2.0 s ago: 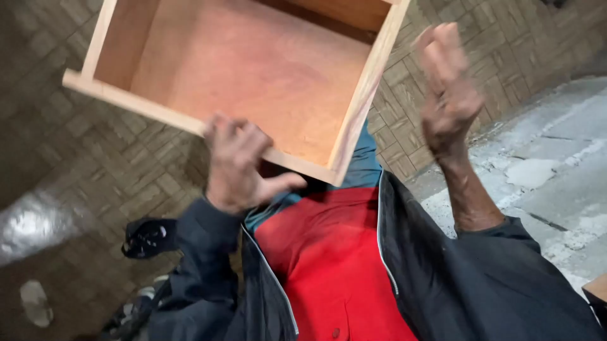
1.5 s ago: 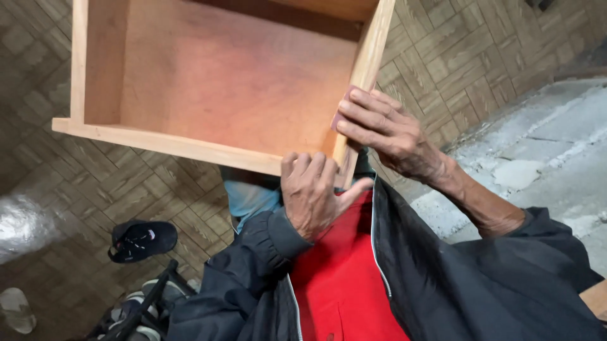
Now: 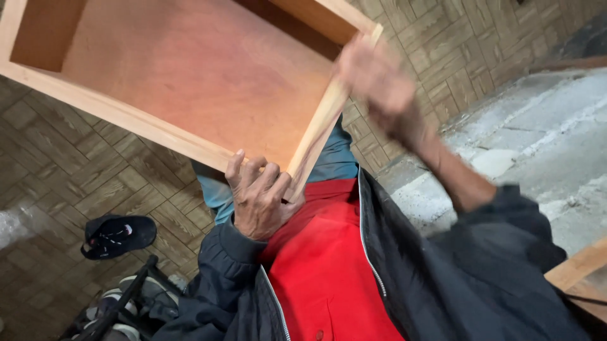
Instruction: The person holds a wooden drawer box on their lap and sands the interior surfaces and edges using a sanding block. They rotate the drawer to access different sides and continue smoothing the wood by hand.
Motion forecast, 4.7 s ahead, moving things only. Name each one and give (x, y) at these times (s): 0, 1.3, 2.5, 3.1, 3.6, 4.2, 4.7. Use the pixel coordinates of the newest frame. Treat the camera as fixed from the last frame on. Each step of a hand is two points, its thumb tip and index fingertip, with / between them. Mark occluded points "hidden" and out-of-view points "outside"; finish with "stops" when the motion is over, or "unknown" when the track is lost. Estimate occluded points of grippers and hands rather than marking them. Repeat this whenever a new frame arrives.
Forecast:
wooden drawer box: (190, 62) (220, 40) (250, 123) (273, 143) (262, 135) (261, 134) (242, 117)
small reddish sandpaper piece: hidden (393, 37) hidden (320, 142) hidden hidden hidden
left hand: (304, 178)/(280, 189) (363, 90)/(379, 49) (283, 201)/(262, 158) (301, 196)/(276, 189) (306, 202)/(275, 189) (304, 201)/(268, 188) (298, 189)/(283, 188)
right hand: (356, 88)/(345, 83) (395, 52)/(390, 26) (392, 99)/(391, 116) (339, 179)/(317, 154) (339, 134)/(325, 125) (373, 111)/(355, 96) (366, 112)/(344, 98)

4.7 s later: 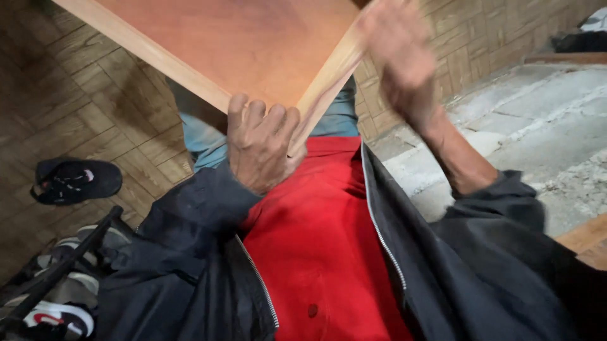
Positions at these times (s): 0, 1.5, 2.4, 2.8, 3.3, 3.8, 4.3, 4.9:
wooden drawer box: (247, 33) outside outside outside outside outside outside outside
left hand: (300, 134)/(285, 129) (298, 117)/(297, 117) (304, 119)/(301, 123) (303, 117)/(303, 128) (302, 120)/(301, 125) (303, 119)/(299, 102) (299, 115)/(301, 129) (302, 117)/(299, 129)
right hand: (390, 53)/(369, 31) (373, 32)/(353, 11) (377, 23)/outside (400, 28)/outside (398, 28)/outside (380, 22)/outside (403, 21)/outside (387, 21)/outside

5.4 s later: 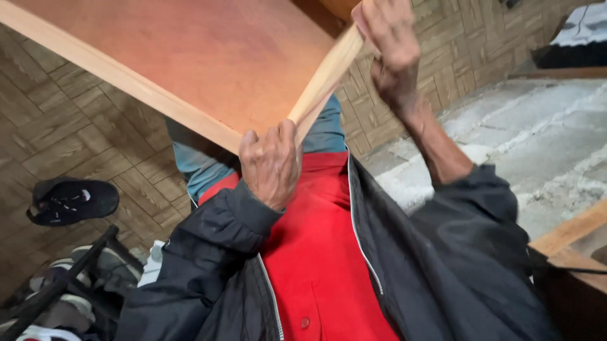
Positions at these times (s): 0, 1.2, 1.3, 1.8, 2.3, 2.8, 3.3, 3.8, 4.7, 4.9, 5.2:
wooden drawer box: (204, 40) outside outside outside (216, 42) (214, 44) (209, 40) (206, 40) (215, 49) stops
small reddish sandpaper piece: (360, 19) (361, 26) (347, 58) (346, 31) (367, 24) hidden hidden hidden (310, 126) hidden hidden
left hand: (285, 132)/(287, 149) (288, 134)/(282, 136) (288, 133)/(283, 134) (287, 133)/(283, 135) (280, 131)/(287, 145) stops
right hand: (370, 46)/(358, 25) (361, 41)/(360, 15) (355, 58)/(348, 35) (357, 44)/(346, 21) (383, 46)/(362, 23) (362, 58)/(350, 41) (366, 60)/(351, 43) (366, 72)/(343, 56) (328, 117)/(314, 102) (355, 84)/(342, 64) (351, 77)/(338, 59)

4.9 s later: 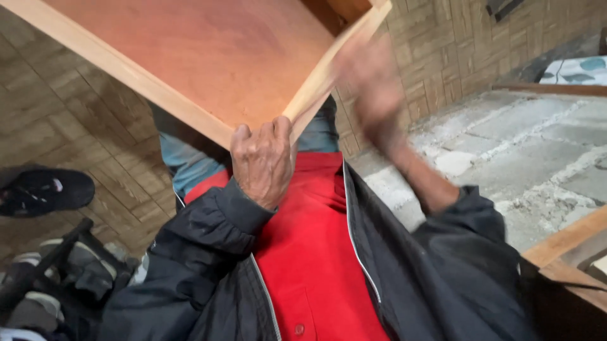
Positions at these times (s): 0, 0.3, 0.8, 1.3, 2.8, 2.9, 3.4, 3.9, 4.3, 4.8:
wooden drawer box: (209, 40) (207, 35) (184, 5) outside (242, 59) (238, 65) (232, 68) (226, 60) (227, 65) (246, 82)
small reddish sandpaper piece: hidden hidden hidden hidden hidden hidden hidden (341, 46) (332, 61) hidden
left hand: (278, 130)/(279, 139) (281, 131)/(279, 139) (268, 143)/(257, 141) (276, 153)/(259, 147) (272, 133)/(253, 119) (277, 134)/(255, 118) (258, 146)/(256, 120) (265, 146)/(261, 109) (261, 145)/(260, 119) (263, 137)/(258, 117)
right hand: (355, 81)/(343, 61) (352, 75)/(340, 55) (345, 64)/(336, 45) (319, 115)/(298, 105) (270, 147)/(266, 136) (290, 116)/(286, 116) (314, 90)/(302, 90) (352, 43)/(331, 47) (334, 58)/(319, 63) (306, 107)/(293, 98)

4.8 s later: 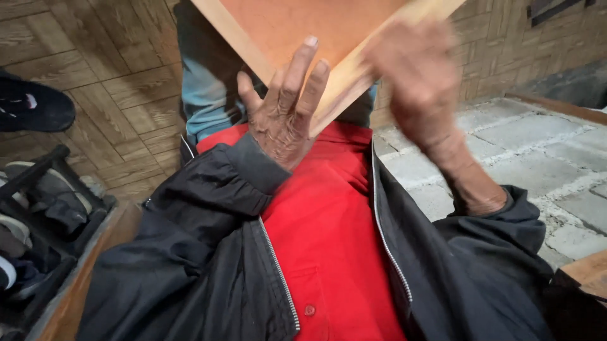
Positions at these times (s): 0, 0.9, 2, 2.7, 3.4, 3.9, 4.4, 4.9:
wooden drawer box: (308, 24) outside outside outside outside outside outside outside
left hand: (305, 95)/(319, 69) (350, 22)/(353, 12) (320, 87)/(326, 96) (332, 102)/(315, 116) (363, 105)/(333, 119) (364, 102)/(331, 107) (367, 102)/(333, 103) (373, 98)/(345, 102)
right hand: (379, 69)/(363, 55) (412, 54)/(383, 47) (403, 168)/(385, 160) (471, 23)/outside (525, 111)/(521, 20) (494, 41)/outside (550, 16)/outside (486, 2)/outside

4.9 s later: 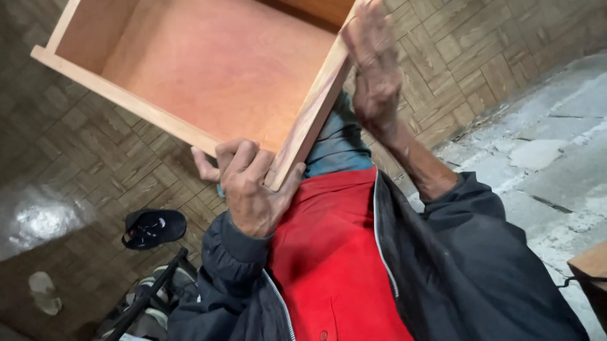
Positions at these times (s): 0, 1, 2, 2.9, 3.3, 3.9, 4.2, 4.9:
wooden drawer box: (209, 64) (216, 58) (214, 49) (213, 48) (201, 44) (198, 55) (196, 65) (204, 61)
left hand: (301, 162)/(275, 174) (323, 143)/(309, 121) (331, 140)/(316, 128) (318, 177)/(304, 169) (298, 194)/(264, 148) (304, 193)/(270, 150) (288, 187)/(260, 148) (311, 197)/(267, 154)
right hand: (370, 56)/(358, 25) (384, 41)/(387, 2) (392, 47)/outside (341, 113)/(322, 110) (293, 182)/(299, 181) (330, 144)/(320, 146) (304, 181)/(306, 179) (313, 172)/(301, 155)

